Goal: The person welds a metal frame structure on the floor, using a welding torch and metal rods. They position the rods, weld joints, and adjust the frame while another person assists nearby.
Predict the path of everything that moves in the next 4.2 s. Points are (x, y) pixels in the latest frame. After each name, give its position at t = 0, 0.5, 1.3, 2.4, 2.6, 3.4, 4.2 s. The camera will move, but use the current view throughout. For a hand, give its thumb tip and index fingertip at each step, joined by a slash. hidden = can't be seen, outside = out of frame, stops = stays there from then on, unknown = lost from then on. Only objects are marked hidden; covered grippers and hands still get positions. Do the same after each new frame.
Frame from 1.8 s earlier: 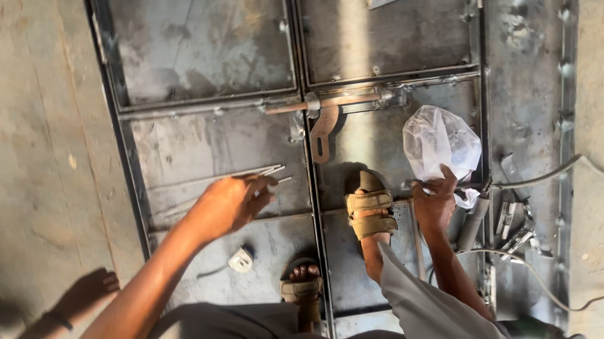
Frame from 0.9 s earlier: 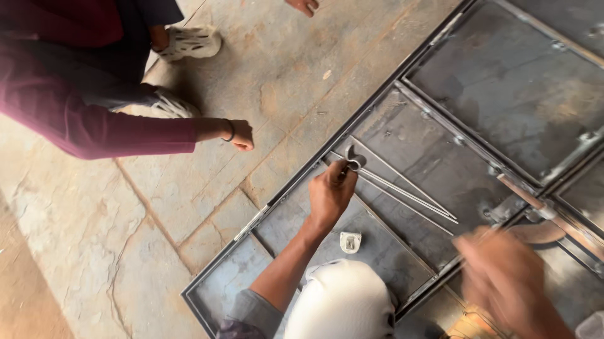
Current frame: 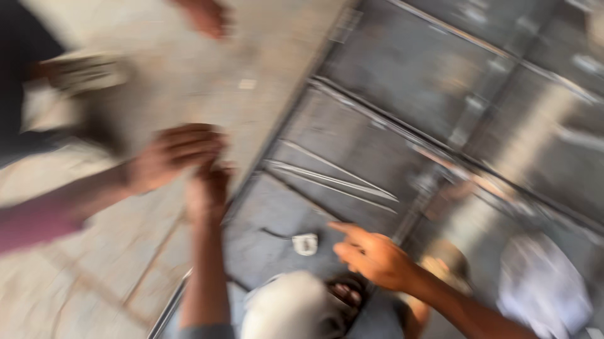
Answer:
rusty sliding bolt with slotted handle: (464, 186) (464, 186) (466, 186) (470, 190) (492, 200) (465, 185) (464, 188)
left hand: (220, 156)/(222, 144) (332, 160)/(332, 154) (348, 114)/(338, 110) (318, 102)/(309, 97) (341, 107)/(329, 103) (355, 110)/(342, 108) (352, 119)/(345, 106)
right hand: (341, 250)/(332, 226) (430, 239)/(428, 231) (444, 203)/(432, 208) (451, 205)/(442, 211) (480, 217)/(475, 217) (439, 205)/(432, 206) (461, 236)/(464, 231)

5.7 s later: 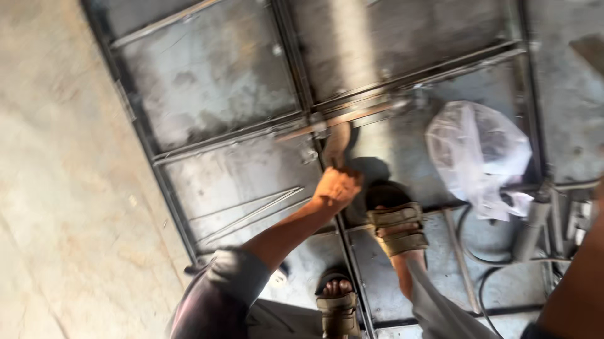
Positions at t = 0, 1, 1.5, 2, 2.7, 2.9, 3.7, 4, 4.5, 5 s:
left hand: (350, 187)/(349, 185) (331, 130)/(330, 129) (330, 137)/(331, 135) (330, 137)/(330, 135) (331, 183)/(327, 178) (331, 174)/(328, 172) (333, 174)/(333, 174) stops

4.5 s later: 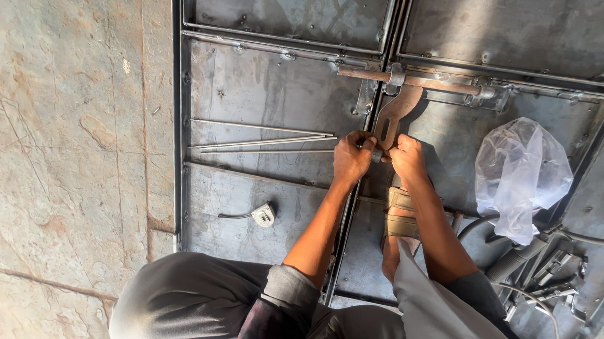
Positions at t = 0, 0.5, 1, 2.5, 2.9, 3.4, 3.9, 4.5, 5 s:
rusty sliding bolt with slotted handle: (409, 96) (409, 96) (409, 96) (408, 96) (408, 96) (409, 96) (409, 95) (415, 65) (415, 65)
flat metal strip with bent end: (377, 153) (378, 153) (375, 153) (375, 153) (375, 153) (375, 151) (374, 151) (383, 126) (394, 142)
left hand: (373, 138)/(370, 138) (373, 142)/(368, 137) (378, 159)/(360, 150) (379, 160)/(358, 151) (377, 160)/(357, 150) (378, 160)/(358, 151) (378, 159)/(357, 149) (379, 156)/(358, 150) (379, 166)/(369, 106)
right hand: (388, 145)/(383, 145) (384, 142)/(379, 141) (384, 142)/(380, 141) (390, 141)/(390, 134) (393, 142)/(385, 131) (386, 131)/(385, 132) (394, 130)/(395, 128) (396, 133)/(397, 125) (400, 161)/(397, 157)

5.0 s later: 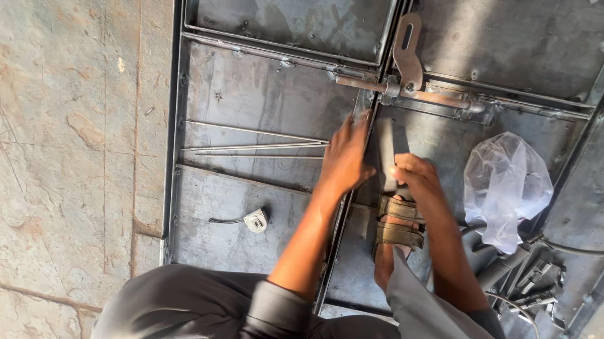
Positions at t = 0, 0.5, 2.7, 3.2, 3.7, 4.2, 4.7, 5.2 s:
rusty sliding bolt with slotted handle: (411, 75) (411, 75) (411, 75) (411, 75) (411, 75) (411, 75) (412, 77) (393, 126)
small curved metal bolt bracket: hidden hidden (127, 303) (127, 303) (123, 282) (205, 126) (322, 84) (355, 92)
flat metal strip with bent end: (387, 151) (332, 154) outside outside hidden hidden hidden hidden
left hand: (373, 173)/(365, 115) (314, 168)/(318, 164) outside outside (119, 271)/(117, 275) (211, 131)/(212, 113) (321, 94)/(322, 69) (350, 98)/(358, 76)
right hand: (392, 169)/(389, 165) (363, 146)/(352, 119) unknown

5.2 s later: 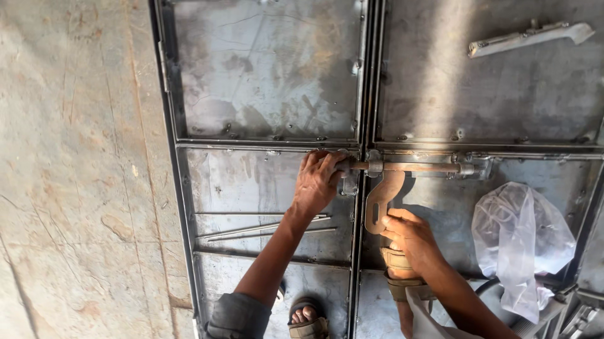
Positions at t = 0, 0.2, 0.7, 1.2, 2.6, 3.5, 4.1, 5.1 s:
rusty sliding bolt with slotted handle: (392, 180) (389, 182) (389, 182) (390, 182) (427, 185) (388, 184) (388, 185) (393, 183)
left hand: (339, 171)/(342, 153) (343, 172)/(346, 154) (350, 174)/(353, 154) (345, 171)/(350, 154) (345, 173)/(350, 160) (347, 174)/(353, 160) stops
right hand: (387, 220)/(385, 213) (384, 217)/(382, 216) (380, 214)/(378, 218) (382, 211)/(377, 217) (416, 216)/(410, 217) (380, 218)/(383, 211) stops

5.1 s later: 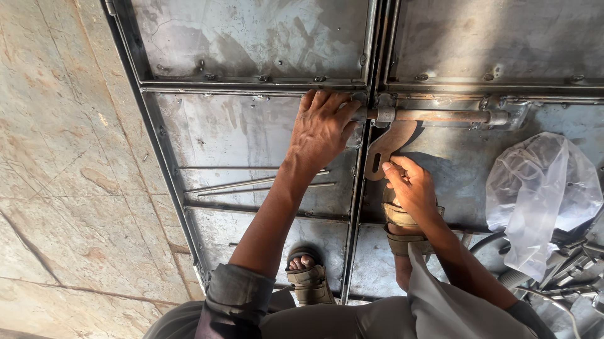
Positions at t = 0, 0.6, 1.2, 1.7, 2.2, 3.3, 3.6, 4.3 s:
rusty sliding bolt with slotted handle: (401, 130) (401, 130) (401, 130) (400, 131) (403, 131) (407, 130) (406, 130) (444, 130)
right hand: (386, 167)/(389, 158) (385, 167)/(388, 159) (388, 165)/(388, 159) (387, 165)/(388, 159) (387, 161)/(385, 171) (393, 160)/(389, 170) (389, 160)/(385, 169) (432, 163)/(426, 171)

